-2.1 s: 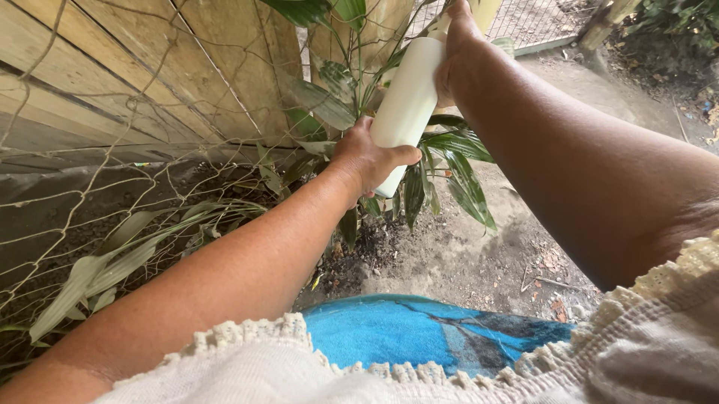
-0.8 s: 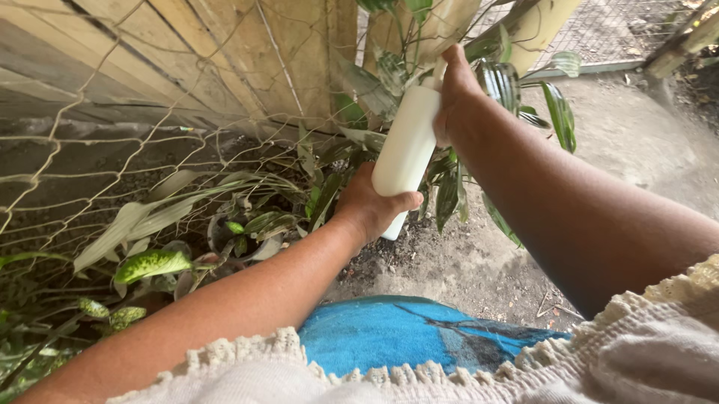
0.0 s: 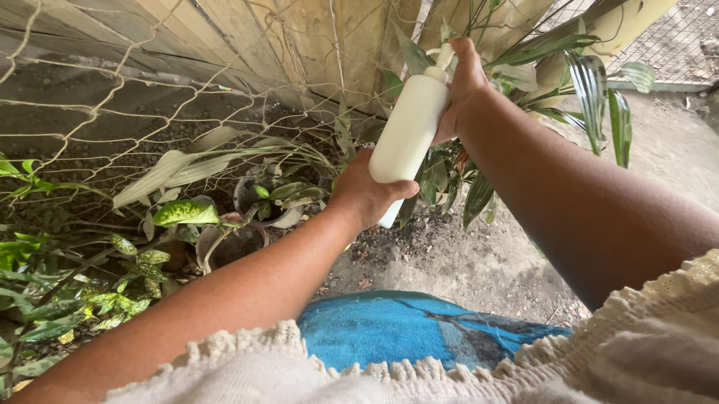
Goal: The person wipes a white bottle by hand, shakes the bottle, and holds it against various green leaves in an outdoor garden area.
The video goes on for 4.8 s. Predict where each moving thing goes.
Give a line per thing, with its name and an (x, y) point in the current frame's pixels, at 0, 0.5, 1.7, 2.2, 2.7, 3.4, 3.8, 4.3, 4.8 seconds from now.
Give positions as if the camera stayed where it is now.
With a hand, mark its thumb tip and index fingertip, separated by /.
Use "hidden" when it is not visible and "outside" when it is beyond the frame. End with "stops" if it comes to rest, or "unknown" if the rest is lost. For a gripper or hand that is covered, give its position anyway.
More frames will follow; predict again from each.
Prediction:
white pump bottle: (409, 137) (409, 128) (440, 155) (456, 150) (478, 172) (561, 205) (533, 180) (484, 116) (468, 96)
left hand: (414, 189)/(389, 158) (417, 181)/(407, 160) (438, 199)/(419, 170) (457, 195)/(432, 160) (462, 220)/(446, 172) (529, 250)/(517, 202) (524, 231)/(503, 184) (497, 167)/(469, 135) (486, 141)/(466, 121)
right hand: (456, 37)/(413, 73) (468, 30)/(422, 65) (512, 68)/(464, 97) (540, 61)/(483, 90) (586, 95)/(509, 110) (693, 150)/(588, 157) (652, 101)/(572, 122) (570, 2)/(508, 41) outside/(476, 21)

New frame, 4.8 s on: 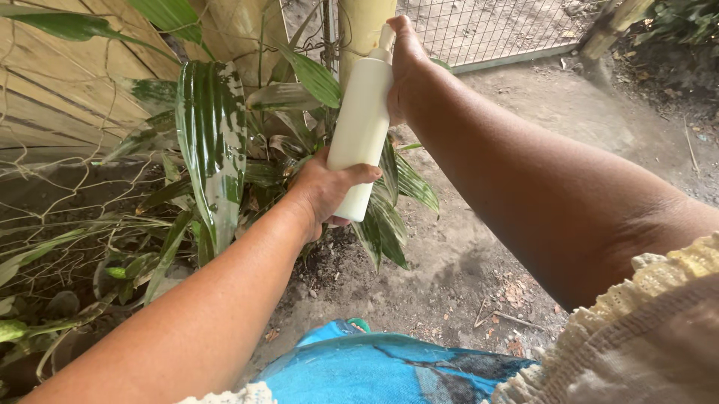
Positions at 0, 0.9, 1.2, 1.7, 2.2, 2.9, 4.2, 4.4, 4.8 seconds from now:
white pump bottle: (361, 131) (363, 137) (364, 140) (364, 143) (376, 140) (377, 143) (398, 152) (399, 155) (386, 150)
left hand: (378, 175)/(363, 155) (381, 179)/(368, 163) (382, 184)/(365, 162) (382, 186)/(364, 162) (389, 186)/(368, 165) (387, 187)/(367, 169) (401, 199)/(387, 175) (402, 201)/(385, 176) (391, 195)/(380, 174)
right hand: (395, 16)/(355, 61) (399, 24)/(365, 67) (396, 27)/(371, 66) (401, 21)/(359, 63) (421, 29)/(385, 69) (428, 30)/(389, 73) (450, 54)/(406, 85) (454, 58)/(414, 85) (430, 35)/(387, 71)

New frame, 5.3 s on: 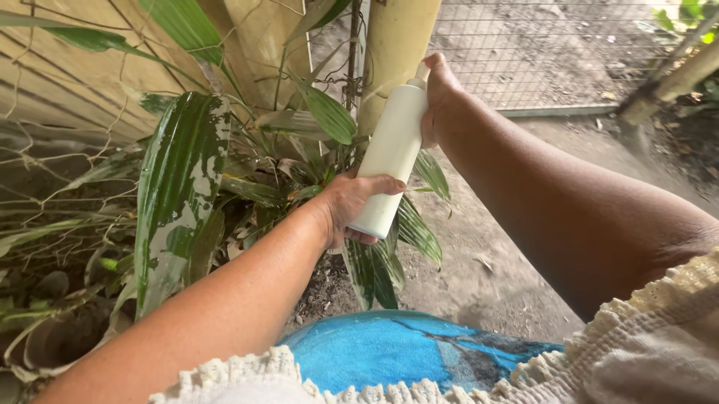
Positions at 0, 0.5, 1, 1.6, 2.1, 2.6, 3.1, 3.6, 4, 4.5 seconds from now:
white pump bottle: (392, 153) (375, 141) (363, 143) (380, 153) (403, 163) (418, 169) (425, 174) (405, 176) (384, 160) (362, 153)
left hand: (403, 185)/(396, 192) (392, 174)/(387, 174) (381, 179)/(369, 171) (398, 187)/(385, 190) (418, 198)/(402, 193) (429, 201)/(418, 204) (436, 201)/(427, 217) (417, 203)/(412, 220) (398, 191)/(400, 200) (372, 187)/(376, 191)
right hand: (433, 51)/(398, 87) (407, 35)/(382, 70) (380, 39)/(360, 72) (405, 53)/(375, 88) (437, 68)/(400, 100) (465, 75)/(417, 110) (463, 83)/(431, 111) (439, 84)/(408, 104) (407, 58)/(375, 95) (379, 41)/(350, 81)

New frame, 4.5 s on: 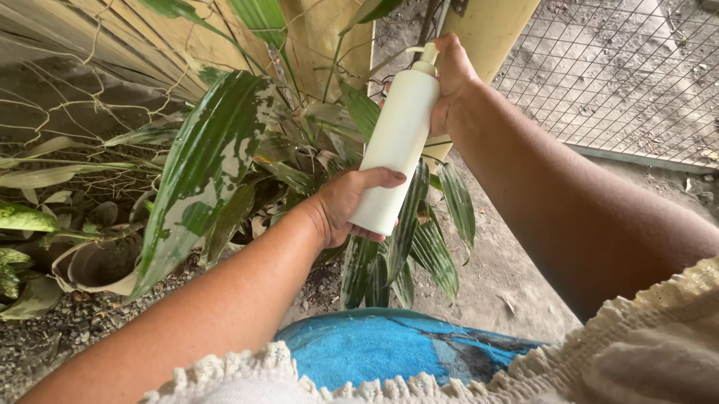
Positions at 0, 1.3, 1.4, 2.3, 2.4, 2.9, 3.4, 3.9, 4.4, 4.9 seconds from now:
white pump bottle: (397, 144) (390, 161) (372, 170) (334, 140) (336, 143) (343, 144) (354, 160) (345, 157) (329, 151) (326, 154)
left hand: (399, 177)/(404, 184) (393, 117)/(329, 67) (396, 111)/(329, 48) (324, 72)/(258, 24) (318, 73)/(257, 23) (331, 68)/(278, 25) (356, 116)/(298, 50) (349, 108)/(293, 41) (319, 95)/(257, 43) (312, 96)/(251, 61)
right hand: (437, 33)/(399, 70) (364, 144)/(380, 139) (342, 167)/(371, 138) (340, 205)/(360, 157) (353, 220)/(371, 183) (354, 215)/(373, 195) (357, 234)/(375, 205) (346, 234)/(369, 204) (341, 225)/(360, 197) (343, 224)/(358, 196)

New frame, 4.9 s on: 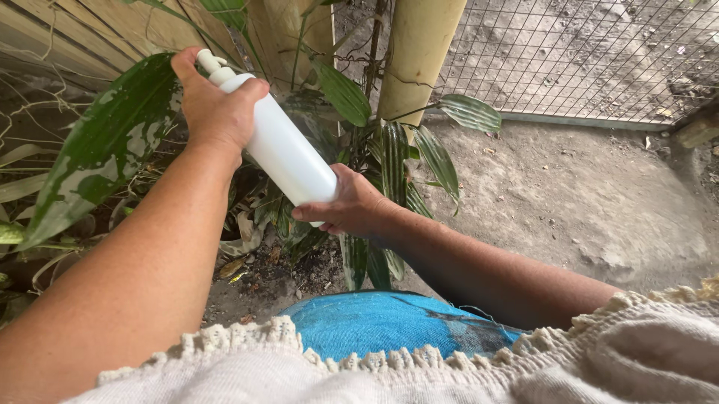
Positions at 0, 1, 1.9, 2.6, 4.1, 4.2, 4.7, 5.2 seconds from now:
white pump bottle: (280, 144) (221, 113) (108, 247) (158, 172) (165, 181) (164, 183) (167, 184) (159, 196)
left hand: (262, 84)/(196, 45) (174, 47)/(93, 17) (26, 220)/outside (93, 109)/(10, 93) (120, 123)/(30, 102) (124, 128)/(29, 106) (131, 132)/(33, 98) (138, 142)/(30, 104)
right hand: (296, 214)/(316, 187) (252, 177)/(276, 143) (177, 284)/(191, 227) (201, 239)/(214, 217) (208, 243)/(229, 199) (211, 241)/(236, 189) (204, 250)/(230, 205) (203, 257)/(224, 211)

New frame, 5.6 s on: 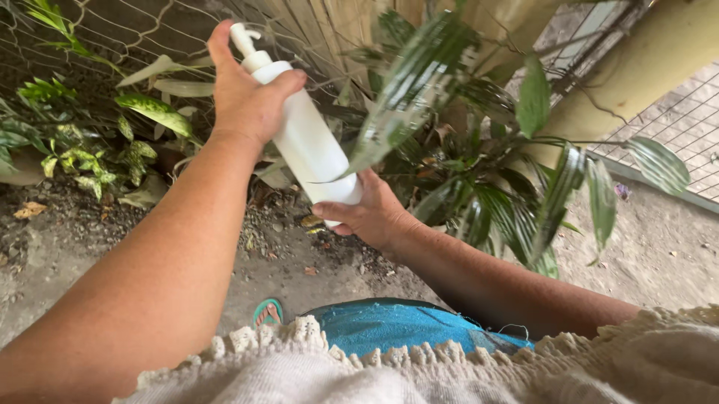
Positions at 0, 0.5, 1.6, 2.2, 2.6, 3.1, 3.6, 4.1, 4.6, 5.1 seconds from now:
white pump bottle: (302, 140) (223, 86) (215, 50) (168, 73) (227, 93) (278, 119) (397, 155) (570, 286) outside outside
left hand: (300, 81)/(231, 23) (184, 24)/outside outside (115, 18)/(55, 11) (200, 29)/(152, 14) (270, 55)/(229, 30) (436, 109)/(421, 7) (700, 237)/(715, 190) outside outside
right hand: (315, 208)/(334, 175) (253, 139)/(287, 103) (237, 91)/(282, 63) (188, 108)/(234, 84) (235, 145)/(284, 126) (277, 172)/(319, 149) (360, 170)/(398, 141) (527, 298)/(572, 255) outside outside

